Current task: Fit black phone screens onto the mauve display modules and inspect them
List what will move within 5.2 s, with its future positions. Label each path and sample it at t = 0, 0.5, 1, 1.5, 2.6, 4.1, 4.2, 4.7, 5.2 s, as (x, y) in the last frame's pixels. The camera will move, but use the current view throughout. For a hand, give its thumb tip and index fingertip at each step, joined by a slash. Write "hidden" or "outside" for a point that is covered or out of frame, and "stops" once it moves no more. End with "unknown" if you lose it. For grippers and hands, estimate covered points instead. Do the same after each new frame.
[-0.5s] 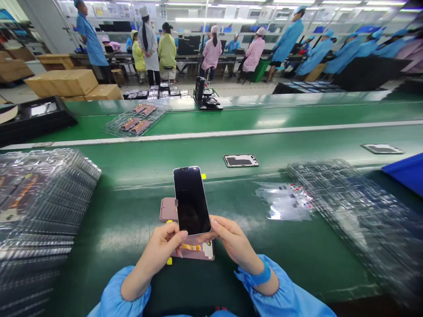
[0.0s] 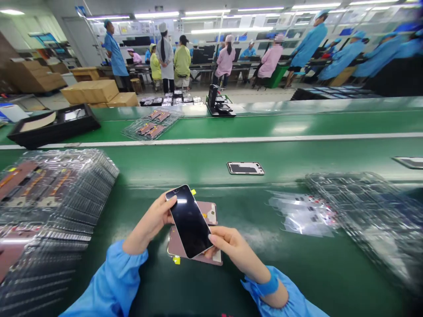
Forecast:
black phone screen with yellow tab: (189, 221) (130, 184) (114, 177) (114, 177) (114, 177) hidden hidden hidden hidden
mauve display module with orange flex cable: hidden hidden hidden (34, 120) (206, 245) (200, 230) (196, 225) (191, 224) (223, 233)
clear protective film: hidden hidden hidden hidden (208, 250) (239, 265) (275, 263) (293, 204) hidden
left hand: (180, 199)/(186, 194) (143, 159)/(138, 155) (25, 163)/(20, 171) (44, 127)/(37, 137) (206, 230)/(209, 218) (200, 208)/(196, 211) (196, 205)/(191, 205) (186, 206)/(186, 201) (210, 205)/(217, 209)
right hand: (209, 234)/(198, 235) (206, 238)/(202, 227) unknown

